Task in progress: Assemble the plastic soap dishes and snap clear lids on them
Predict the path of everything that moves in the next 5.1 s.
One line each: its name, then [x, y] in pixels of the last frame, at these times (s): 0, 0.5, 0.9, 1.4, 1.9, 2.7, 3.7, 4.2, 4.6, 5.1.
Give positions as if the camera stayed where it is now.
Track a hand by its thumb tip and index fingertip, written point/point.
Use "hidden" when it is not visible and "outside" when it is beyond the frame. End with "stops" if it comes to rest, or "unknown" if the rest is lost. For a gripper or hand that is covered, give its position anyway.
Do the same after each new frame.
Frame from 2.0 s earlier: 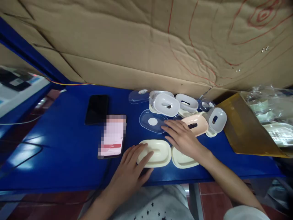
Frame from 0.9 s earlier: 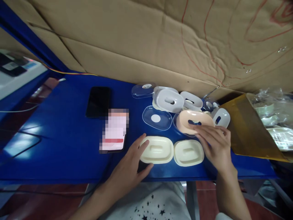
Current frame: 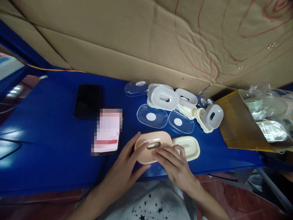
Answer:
peach soap dish insert: [153, 147] [153, 147] [153, 146] [153, 146] [153, 146] [150, 146] [148, 142] [144, 130] stops
gray soap dish insert: [165, 98] [165, 98] [165, 98] [165, 98] [165, 98] [165, 98] [165, 98] [165, 98] [165, 98] [170, 111]
clear plastic lid with sticker: [181, 122] [181, 122] [180, 122] [165, 159] [153, 146] [150, 146] [148, 141] [144, 130] stops
clear plastic lid with sticker: [152, 116] [152, 116] [152, 116] [152, 116] [152, 116] [152, 116] [152, 116] [187, 123] [192, 159] [146, 129]
left hand: [146, 161]/[149, 142] [145, 159]/[148, 144] [145, 160]/[145, 141] [150, 172]/[158, 170] [150, 161]/[145, 139] [147, 159]/[144, 139] [145, 154]/[151, 144] [143, 151]/[155, 140] [174, 170]/[188, 158] [138, 144]/[140, 133]
right hand: [162, 160]/[151, 155] [159, 160]/[150, 155] [184, 132]/[180, 128] [181, 143]/[171, 148] [165, 157]/[160, 143] [163, 156]/[157, 144] [170, 133]/[157, 126] [207, 125]/[199, 127] [209, 149]/[199, 150] [171, 121]/[165, 117]

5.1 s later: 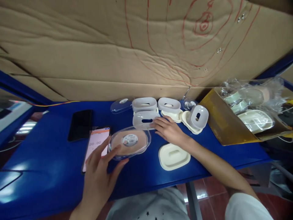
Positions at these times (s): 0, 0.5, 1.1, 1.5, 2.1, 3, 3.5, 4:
peach soap dish insert: [129, 142] [129, 142] [129, 142] [129, 142] [129, 142] [128, 133] [124, 122] [124, 122]
gray soap dish insert: [146, 120] [178, 148] [169, 155] [164, 156] [164, 159] [153, 162] [131, 148] [126, 143]
clear plastic lid with sticker: [129, 141] [129, 141] [129, 141] [129, 141] [129, 141] [128, 131] [124, 121] [124, 121]
clear plastic lid with sticker: [130, 141] [130, 140] [142, 145] [165, 159] [164, 158] [152, 161] [131, 148] [126, 142]
cream soap dish base: [145, 114] [145, 114] [145, 114] [145, 114] [145, 114] [145, 114] [145, 114] [162, 123]
left hand: [122, 156]/[119, 145] [123, 154]/[122, 140] [134, 158]/[133, 147] [155, 174]/[155, 161] [157, 174]/[151, 158] [133, 165]/[134, 147] [124, 162]/[132, 156] [121, 157]/[128, 151]
right hand: [155, 129]/[149, 127] [197, 160]/[189, 153] [182, 167]/[172, 164] [182, 171]/[188, 153] [177, 170]/[173, 153] [164, 175]/[163, 158] [147, 139]/[144, 128] [165, 135]/[158, 132]

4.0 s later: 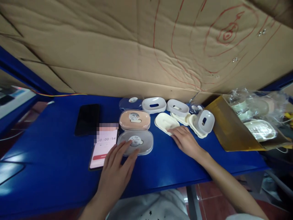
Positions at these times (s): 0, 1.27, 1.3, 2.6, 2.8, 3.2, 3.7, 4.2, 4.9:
gray soap dish insert: [154, 105] [169, 158] [168, 159] [163, 166] stops
clear plastic lid with sticker: [131, 103] [131, 103] [131, 103] [131, 103] [131, 103] [129, 103] [151, 107] [170, 145] [163, 167]
cream soap dish base: [167, 123] [167, 168] [167, 169] hidden hidden hidden hidden hidden hidden
left hand: [130, 155]/[139, 149] [155, 170]/[159, 155] [156, 171]/[159, 155] [153, 178]/[156, 168] [153, 179]/[156, 169] [151, 181]/[155, 170] [150, 181]/[155, 168] [150, 177]/[149, 154] [152, 179]/[154, 158]
right hand: [173, 136]/[166, 132] [179, 175]/[174, 168] [179, 175]/[173, 168] [199, 127]/[202, 120] [181, 115]/[179, 108] [135, 104]/[130, 103] [154, 119]/[154, 108] [176, 159]/[173, 141] [175, 181]/[165, 170]

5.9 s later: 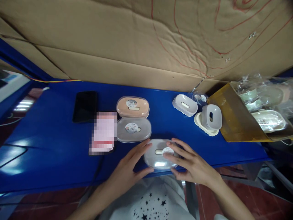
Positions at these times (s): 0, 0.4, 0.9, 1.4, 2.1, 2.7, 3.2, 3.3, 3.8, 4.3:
peach soap dish insert: [133, 107] [133, 107] [133, 107] [137, 94] [135, 92] stops
gray soap dish insert: [133, 130] [133, 130] [133, 128] [145, 111] [144, 107] stops
gray soap dish insert: [160, 154] [161, 154] [174, 143] [154, 132] [148, 127] stops
gray soap dish insert: [185, 105] [185, 105] [185, 105] [185, 105] [183, 120] [182, 115] [176, 109] stops
gray soap dish insert: [212, 117] [212, 117] [212, 117] [212, 117] [212, 117] [212, 117] [213, 116] [211, 115] [177, 96] [177, 96]
clear plastic lid with sticker: [133, 106] [133, 106] [133, 106] [137, 92] [135, 90] stops
clear plastic lid with sticker: [133, 128] [133, 128] [133, 126] [145, 110] [144, 106] stops
clear plastic lid with sticker: [161, 153] [162, 154] [174, 143] [154, 131] [148, 126] stops
cream soap dish base: hidden hidden hidden hidden hidden [177, 152] [178, 142] [177, 142] [177, 149] [174, 154]
left hand: [152, 167]/[151, 144] [152, 166]/[154, 146] [139, 150]/[138, 139] [152, 155]/[159, 142] [151, 152]/[159, 140] [173, 166]/[179, 153] [175, 160]/[181, 147] [172, 160]/[178, 150] [169, 167]/[174, 159] [164, 167]/[169, 164]
right hand: [174, 166]/[163, 156] [170, 168]/[163, 156] [181, 156]/[177, 145] [168, 146]/[167, 124] [190, 129]/[184, 123] [185, 126]/[181, 119] [207, 124]/[208, 115] [208, 125]/[207, 116] [200, 105]/[201, 96] [196, 110]/[204, 99]

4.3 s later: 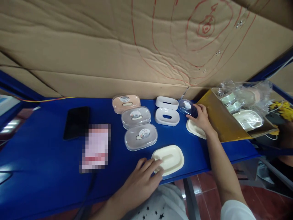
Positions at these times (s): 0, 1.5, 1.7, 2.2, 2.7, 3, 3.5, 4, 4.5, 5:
gray soap dish insert: [167, 117] [167, 117] [167, 117] [168, 117] [169, 141] [156, 161] [151, 164] [154, 161] [154, 163] [154, 164]
clear plastic lid with sticker: [189, 109] [177, 140] [177, 140] [177, 140] [177, 140] [177, 140] [177, 140] [166, 154] [154, 163] [154, 163]
cream soap dish base: [168, 160] [151, 161] [151, 160] [151, 162] [152, 163] [149, 170] hidden hidden hidden hidden
left hand: [159, 175]/[163, 172] [142, 174]/[143, 168] [141, 173]/[142, 170] [141, 176]/[142, 168] [143, 177]/[144, 156] [142, 179]/[144, 158] [142, 180]/[145, 164] [144, 177]/[145, 158] [146, 183]/[146, 157] [147, 179]/[147, 157]
right hand: [187, 114]/[193, 104] [197, 136]/[196, 127] [197, 137]/[194, 131] [178, 125]/[174, 122] [177, 156]/[173, 148] [170, 177]/[161, 169] [165, 177]/[156, 170] [178, 165]/[172, 157] [163, 175]/[153, 173] [165, 177]/[155, 170]

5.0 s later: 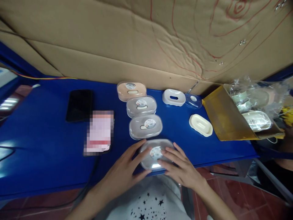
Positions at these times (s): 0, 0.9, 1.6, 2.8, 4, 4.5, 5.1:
gray soap dish insert: [157, 155] [157, 153] [158, 154] [177, 107] stops
gray soap dish insert: [174, 97] [175, 96] [197, 123] [181, 163] [171, 148] [165, 152] [166, 153]
clear plastic lid with sticker: [157, 153] [157, 152] [158, 153] [177, 106] stops
clear plastic lid with sticker: [193, 100] [193, 100] [193, 100] [193, 100] [193, 100] [193, 100] [198, 120]
left hand: [149, 168]/[151, 148] [147, 166]/[149, 147] [149, 165]/[151, 146] [169, 175]/[171, 167] [160, 161]/[163, 155] [156, 165]/[159, 159] [157, 166]/[160, 160]
right hand: [168, 168]/[159, 161] [180, 108]/[177, 101] [199, 135]/[198, 128] [201, 148]/[201, 136] [187, 163]/[188, 151] [179, 167]/[175, 154] [196, 127]/[197, 121]

